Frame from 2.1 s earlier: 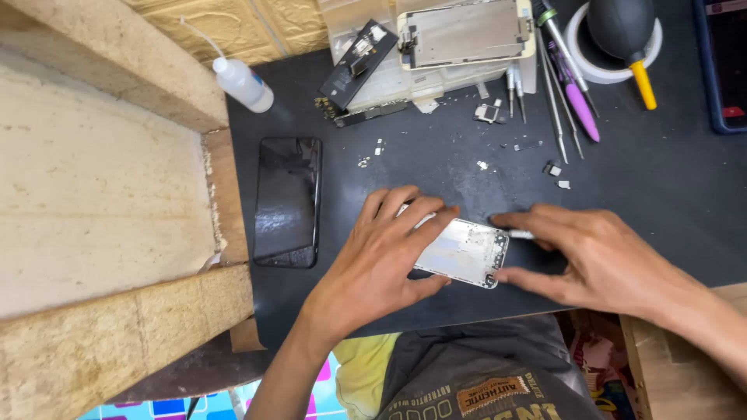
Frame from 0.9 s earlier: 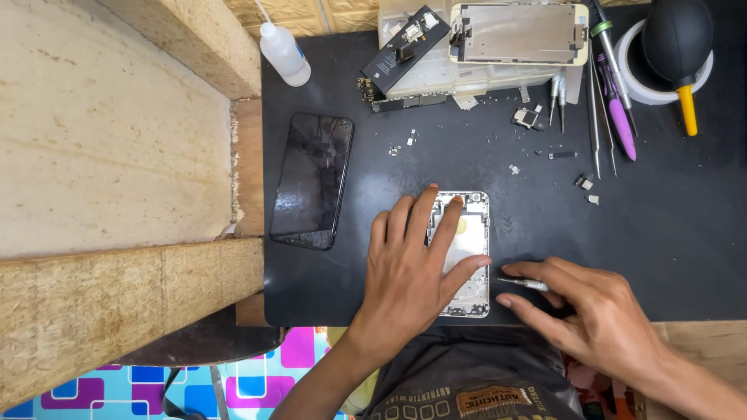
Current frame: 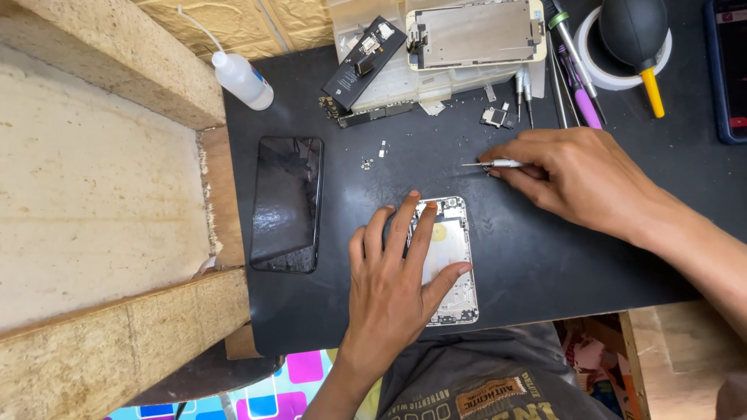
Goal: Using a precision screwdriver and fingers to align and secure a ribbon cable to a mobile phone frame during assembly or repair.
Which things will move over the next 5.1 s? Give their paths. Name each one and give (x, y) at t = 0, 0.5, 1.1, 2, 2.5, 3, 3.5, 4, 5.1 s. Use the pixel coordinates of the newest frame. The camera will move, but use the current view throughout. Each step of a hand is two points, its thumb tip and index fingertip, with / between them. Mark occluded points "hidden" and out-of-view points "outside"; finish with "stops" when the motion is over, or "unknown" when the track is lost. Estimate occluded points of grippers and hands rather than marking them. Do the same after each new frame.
silver precision screwdriver: (504, 163) (504, 155) (482, 215) (481, 228) (492, 220) (489, 217) (476, 206) (471, 210) (482, 225)
tiny metal cable bracket: (487, 170) (489, 167) (451, 238) (437, 228) (445, 228) (443, 228) (447, 209) (443, 208) (434, 227)
left hand: (468, 264)/(434, 208) (467, 265)/(428, 208) (452, 249)/(451, 244) (438, 232)/(443, 228) (439, 232)/(445, 231) (441, 234)/(448, 228) (431, 234)/(430, 223) (432, 235)/(429, 224) (428, 232)/(429, 232)
right hand: (501, 175)/(482, 160) (500, 175)/(491, 163) (467, 250)/(455, 243) (467, 236)/(444, 216) (470, 235)/(454, 220) (456, 235)/(448, 222) (463, 219)/(453, 203) (459, 223)/(448, 204) (456, 236)/(444, 217)

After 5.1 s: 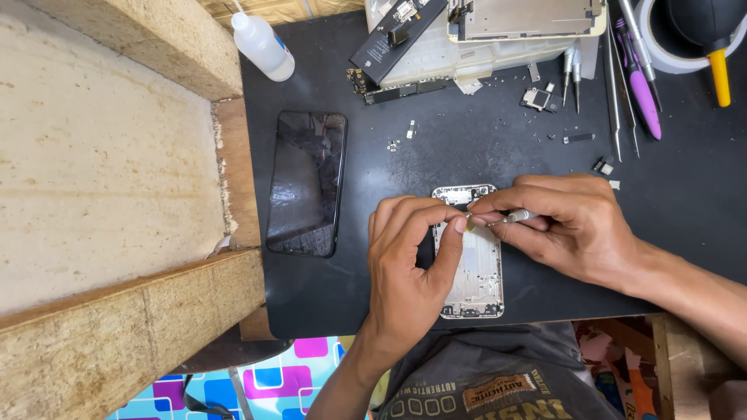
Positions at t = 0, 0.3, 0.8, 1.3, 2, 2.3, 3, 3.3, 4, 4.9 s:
silver precision screwdriver: (518, 216) (522, 207) (524, 211) (520, 230) (507, 205) (503, 202) (502, 202) (520, 194) stops
tiny metal cable bracket: (468, 216) (469, 214) (469, 216) (468, 215) (474, 197) (475, 196) (473, 193) (480, 191) stops
left hand: (461, 221)/(461, 222) (465, 218)/(465, 218) (462, 223)/(464, 226) (465, 222)/(466, 223) (457, 218)/(454, 199) (460, 218)/(459, 200) (469, 219)/(465, 205) (471, 218)/(465, 199) (500, 226)/(471, 192) (504, 231)/(470, 191)
right hand: (487, 226)/(476, 205) (487, 215)/(475, 201) (483, 216)/(476, 203) (501, 237)/(479, 210) (487, 220)/(481, 198) (487, 211)/(483, 192) (488, 208)/(483, 190) (503, 205)/(497, 185) stops

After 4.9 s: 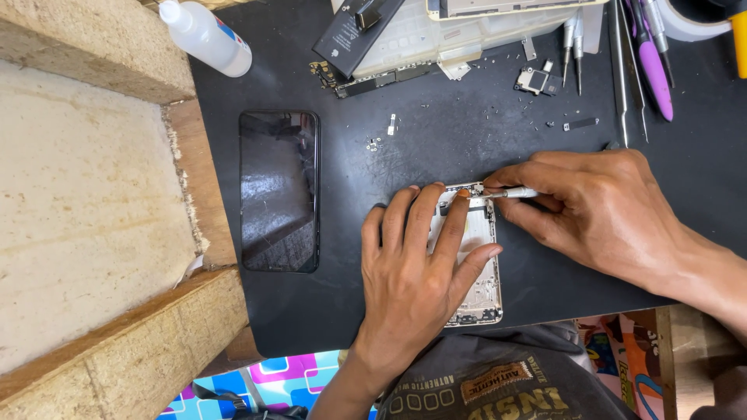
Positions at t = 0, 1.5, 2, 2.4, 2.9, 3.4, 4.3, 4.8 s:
silver precision screwdriver: (517, 192) (515, 209) (513, 195) (522, 218) (526, 233) (521, 241) (504, 195) (504, 196)
tiny metal cable bracket: (476, 189) (468, 205) (471, 196) (468, 209) (468, 229) (471, 229) (468, 195) (467, 195)
left hand: (502, 243)/(463, 197) (454, 226)/(453, 207) (456, 226)/(453, 205) (460, 227)/(460, 216) (458, 232)/(456, 230) (464, 233)/(462, 233) (456, 226)/(458, 211) (458, 226)/(466, 207)
right hand: (498, 207)/(493, 181) (486, 225)/(481, 205) (484, 208)/(482, 191) (484, 224)/(483, 206) (480, 239)/(480, 222) (480, 238)/(481, 220) (474, 205)/(477, 192) (477, 206)/(478, 194)

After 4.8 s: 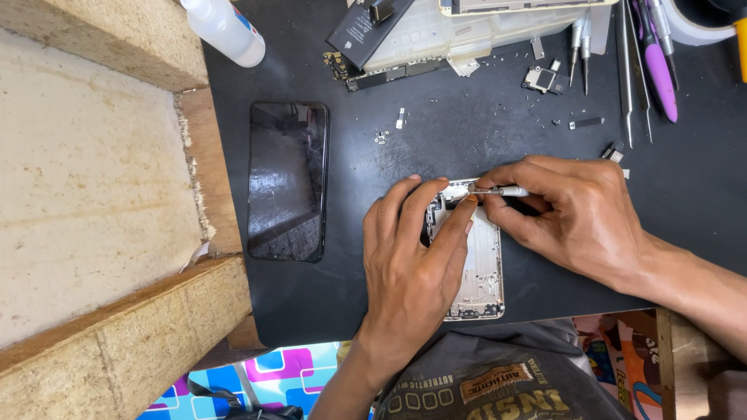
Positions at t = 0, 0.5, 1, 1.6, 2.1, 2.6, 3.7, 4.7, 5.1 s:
silver precision screwdriver: (509, 191) (540, 168) (537, 170) (507, 196) (512, 199) (512, 209) (511, 199) (514, 215) (512, 216)
left hand: (463, 218)/(472, 200) (469, 216)/(473, 195) (473, 214)/(475, 188) (463, 217)/(459, 189) (464, 218)/(459, 190) (464, 219)/(459, 194) (469, 220)/(468, 193) stops
right hand: (482, 200)/(483, 189) (505, 170)/(506, 166) (504, 170)/(502, 165) (475, 207)/(482, 183) (484, 206)/(488, 184) (485, 206)/(486, 189) (486, 208)/(487, 186) (490, 213)/(485, 194) (492, 212)/(482, 185)

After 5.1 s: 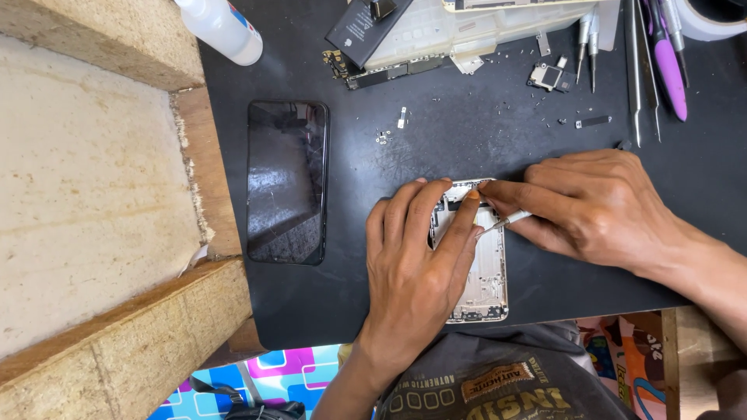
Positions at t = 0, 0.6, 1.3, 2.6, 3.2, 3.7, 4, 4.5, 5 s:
silver precision screwdriver: (517, 217) (548, 187) (521, 206) (523, 209) (521, 216) (525, 211) (545, 195) (540, 199) (519, 204)
right hand: (497, 214)/(486, 186) (506, 182)/(505, 163) (498, 202)/(494, 187) (500, 206)/(495, 189) (499, 206)/(487, 187) (500, 205)/(490, 187) (505, 185)/(499, 173) (510, 181)/(500, 175) (485, 207)/(492, 189)

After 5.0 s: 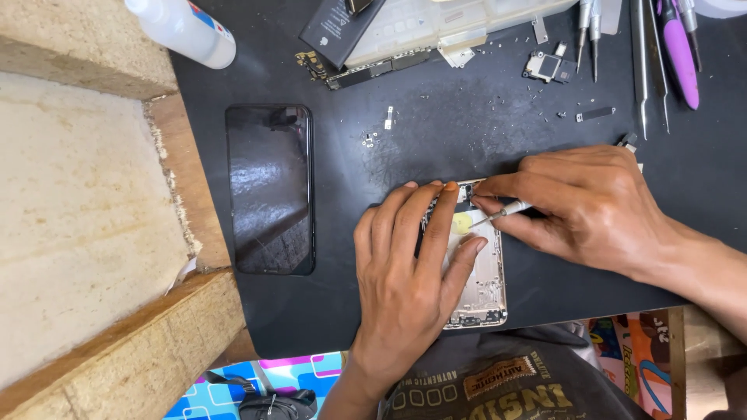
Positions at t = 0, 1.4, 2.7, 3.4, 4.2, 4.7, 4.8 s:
silver precision screwdriver: (514, 208) (531, 244) (531, 265) (535, 268) (530, 272) (522, 205) (522, 203)
tiny metal cable bracket: (470, 191) (469, 230) (468, 236) (471, 245) (466, 244) (472, 191) (472, 190)
left hand: (482, 236)/(456, 191) (461, 235)/(461, 232) (452, 240)/(465, 231) (461, 249)/(476, 237) (456, 250)/(470, 243) (455, 228)/(451, 205) (456, 226)/(452, 203)
right hand: (478, 211)/(485, 193) (481, 245)/(480, 224) (481, 246)/(477, 234) (479, 253)/(481, 236) (480, 250)/(477, 236) (482, 209)/(485, 188) (483, 207)/(485, 188)

